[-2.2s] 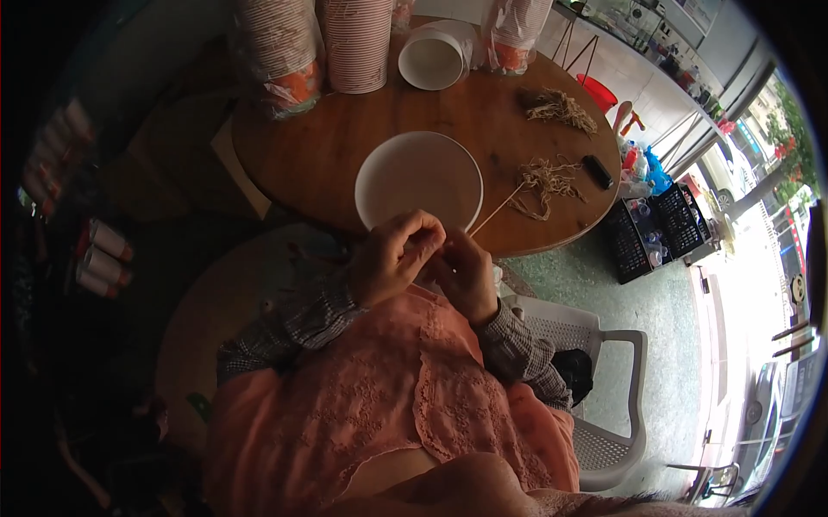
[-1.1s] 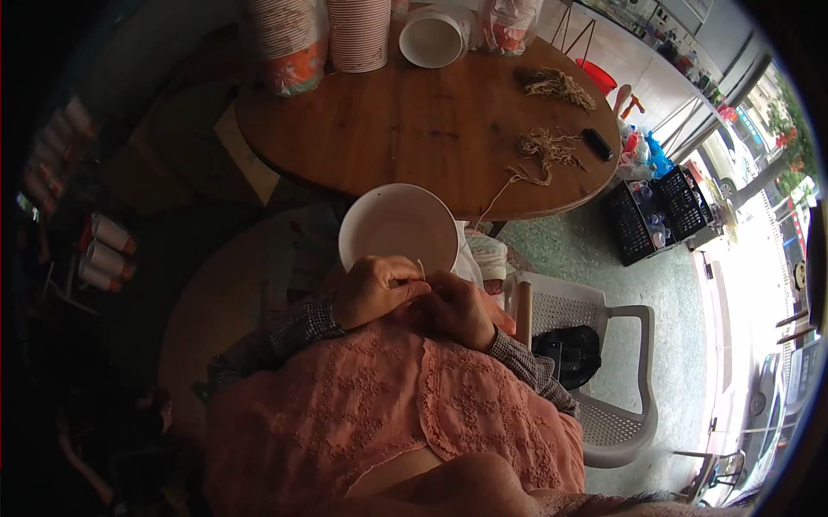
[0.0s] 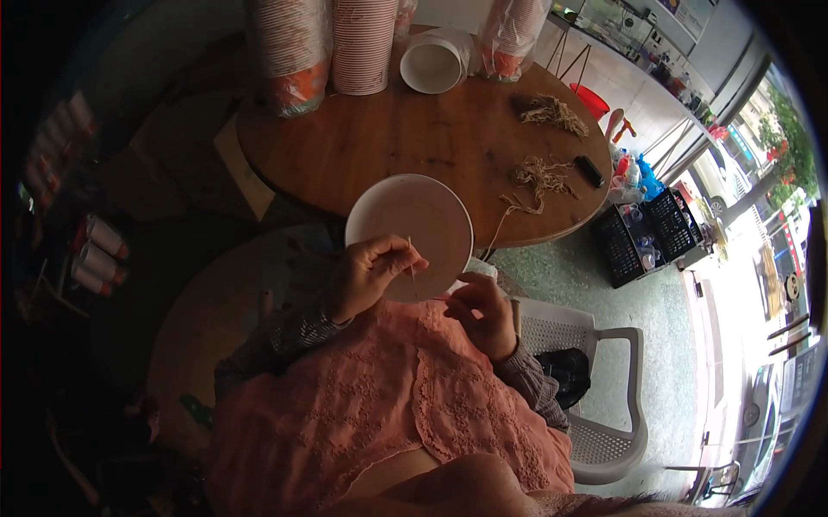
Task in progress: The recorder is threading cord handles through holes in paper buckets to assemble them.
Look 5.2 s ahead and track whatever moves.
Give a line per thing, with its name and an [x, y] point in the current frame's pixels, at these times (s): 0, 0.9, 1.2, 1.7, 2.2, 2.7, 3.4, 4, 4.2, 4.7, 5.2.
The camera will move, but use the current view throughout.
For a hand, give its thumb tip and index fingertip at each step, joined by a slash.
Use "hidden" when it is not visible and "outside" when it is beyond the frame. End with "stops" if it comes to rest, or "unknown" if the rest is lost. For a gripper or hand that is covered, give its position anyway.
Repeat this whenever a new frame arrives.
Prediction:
orange paper bucket: [409, 237] [417, 255] stops
tan cord handle: [484, 255] [450, 249] [444, 235] [457, 247] [454, 243] [439, 259] [435, 246] [439, 245] [442, 242] [451, 242] [443, 266]
left hand: [415, 258]/[418, 260] [433, 235]/[441, 237] [443, 243]/[446, 251] [439, 237]/[444, 247] [423, 241]/[427, 244] [434, 241]/[441, 247] [428, 240]/[429, 233] [424, 234]/[435, 242] [429, 231]/[440, 241] [445, 234]/[453, 242] [434, 239]/[436, 237]
right hand: [449, 304]/[457, 276] [471, 260]/[465, 247] [460, 233]/[454, 219] [457, 257]/[462, 237] [485, 246]/[487, 239] [453, 242]/[454, 230] [447, 260]/[448, 250] [442, 250]/[445, 246] [442, 247]/[447, 244] [457, 249]/[465, 238] [456, 256]/[458, 249]

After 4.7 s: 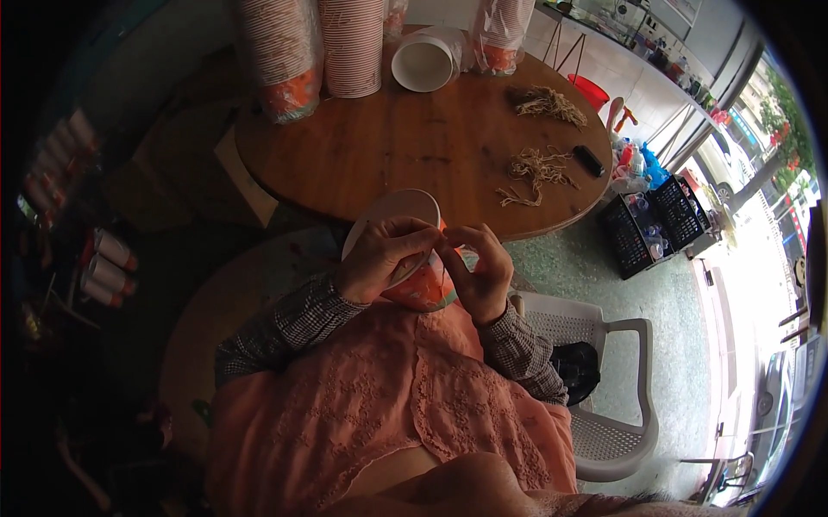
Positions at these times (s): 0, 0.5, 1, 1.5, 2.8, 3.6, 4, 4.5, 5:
orange paper bucket: [404, 251] [406, 253] [401, 252] [408, 255] [420, 163] [416, 163] [427, 161] [398, 131] [398, 131]
tan cord handle: [440, 239] [433, 263] [429, 256] [455, 249] [495, 202] [481, 157] [466, 143] [419, 149] [414, 192]
left hand: [433, 232]/[442, 239] [423, 236]/[424, 234] [418, 230]/[418, 229] [444, 249]/[450, 238] [459, 216]/[462, 210] [431, 180]/[430, 178] [418, 173]/[424, 169] [429, 174]/[442, 175] [425, 214]/[431, 214]
right hand: [447, 246]/[453, 235] [447, 253]/[448, 246] [446, 268]/[442, 264] [476, 246]/[477, 245] [521, 175]/[512, 166] [521, 129]/[511, 120] [543, 91]/[528, 81] [484, 127]/[474, 111] [478, 196]/[474, 190]

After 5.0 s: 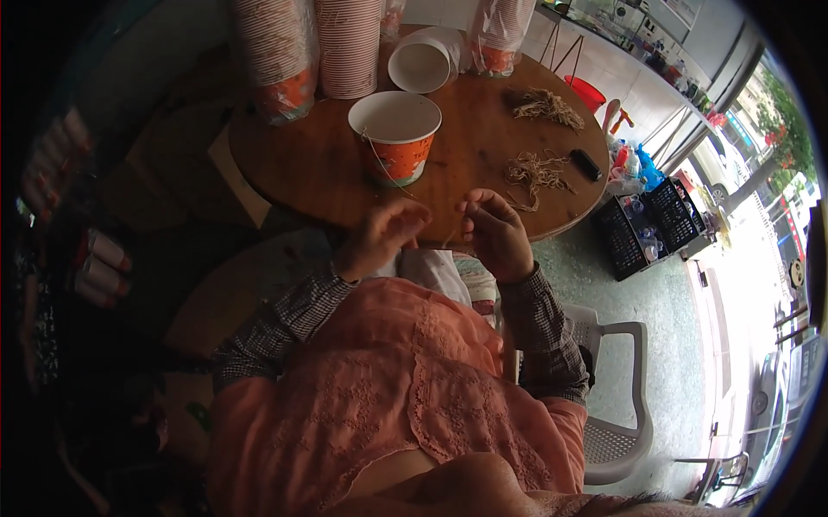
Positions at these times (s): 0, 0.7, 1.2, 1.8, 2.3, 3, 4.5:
orange paper bucket: [395, 136] [395, 136] [395, 136] [395, 136] [395, 136] [392, 176] [404, 169]
tan cord handle: [411, 199] [357, 203] [374, 202] [389, 201] [384, 178] [428, 200] [440, 182]
left hand: [422, 222]/[428, 221] [417, 255]/[415, 248] [404, 223]/[400, 240] [419, 246]/[414, 241] [468, 204]/[468, 193] [330, 180]/[343, 169] [413, 192]/[415, 185]
right hand: [477, 204]/[473, 198] [431, 256]/[422, 248] [444, 239]/[442, 241] [434, 245]/[434, 245] [465, 113]/[458, 111] [539, 146]/[536, 140] [428, 202]/[433, 197]

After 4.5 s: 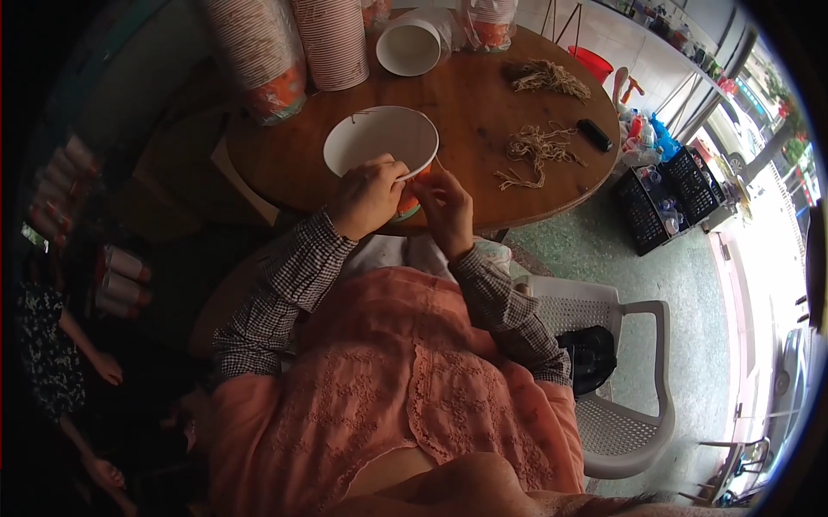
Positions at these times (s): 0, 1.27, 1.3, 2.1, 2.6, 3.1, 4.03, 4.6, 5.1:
orange paper bucket: [383, 158] [348, 173] [350, 173] [338, 170] stops
tan cord handle: [430, 165] [407, 148] [409, 148] [413, 156] [416, 152] [409, 137] [412, 137] [413, 145] [415, 144]
left hand: [401, 180]/[404, 172] [401, 150]/[398, 137] [404, 153]/[400, 142] [408, 158]/[410, 157] [403, 162]/[404, 157] [405, 148]/[409, 137] [405, 148]/[405, 143] [402, 151]/[408, 146] [404, 150]/[415, 151]
right hand: [421, 188]/[426, 182] [408, 135]/[413, 137] [408, 135]/[415, 138] [425, 157]/[423, 140] [436, 142]/[437, 140] [416, 146]/[414, 140] [417, 158]/[419, 153] [420, 156]/[419, 150] [424, 154]/[420, 148]

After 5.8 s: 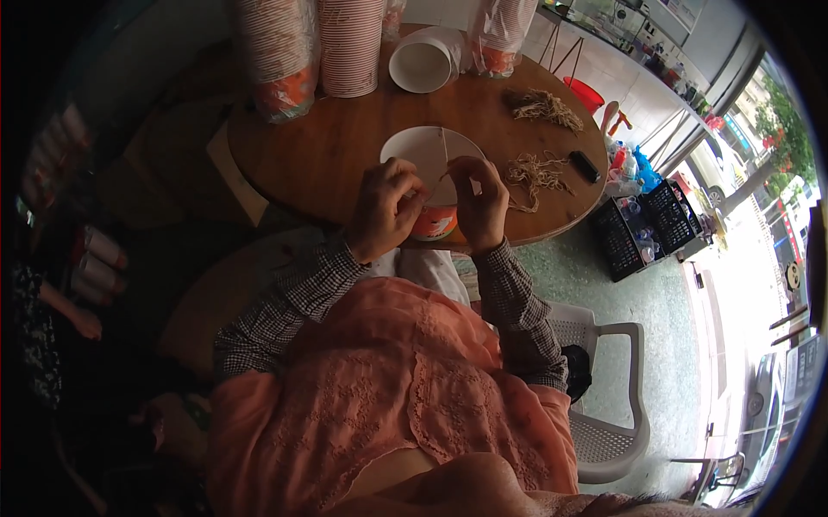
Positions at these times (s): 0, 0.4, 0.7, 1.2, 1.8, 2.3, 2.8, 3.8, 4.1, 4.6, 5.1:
orange paper bucket: [432, 181] [432, 181] [429, 192] [432, 202] [445, 189] [452, 181] [426, 171] [433, 161] [432, 152] [427, 145] outside
tan cord handle: [442, 172] [434, 162] [434, 182] [428, 152] [471, 126] [451, 137] [474, 112] [445, 182] [445, 182] hidden hidden
left hand: [419, 190]/[418, 185] [431, 170]/[435, 171] [429, 173]/[432, 175] [421, 166]/[421, 165] [399, 182]/[402, 177] [419, 193]/[422, 185] [379, 123]/[384, 102] [387, 158]/[392, 152] [388, 134]/[390, 129] [447, 154]/[441, 152] outside
right hand: [457, 171]/[456, 166] [443, 170]/[441, 157] [446, 164]/[444, 144] [451, 143]/[452, 135] [493, 107]/[491, 97] [478, 95]/[468, 88] [471, 83]/[466, 76] [498, 139]/[499, 135] [469, 193]/[466, 197] [482, 175]/[481, 176] [466, 149]/[466, 145]

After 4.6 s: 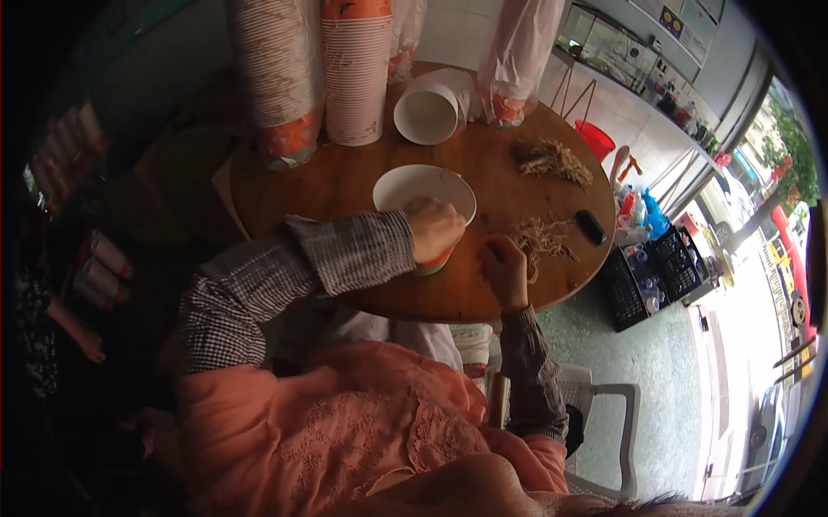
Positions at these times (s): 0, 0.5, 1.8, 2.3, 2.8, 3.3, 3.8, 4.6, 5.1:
orange paper bucket: [426, 213] [443, 2] outside outside outside outside outside outside [352, 1]
left hand: [445, 226]/[439, 222] [377, 8]/[381, 2] [312, 6]/[314, 10] outside outside outside outside [418, 184]/[417, 177] [425, 194]/[424, 189]
right hand: [482, 246]/[481, 247] [467, 216]/[467, 211] [424, 238]/[423, 232] [424, 242]/[421, 234] [420, 245]/[417, 238] [418, 248]/[416, 240] [418, 250]/[414, 241] [479, 188]/[479, 188] [456, 118]/[465, 120]

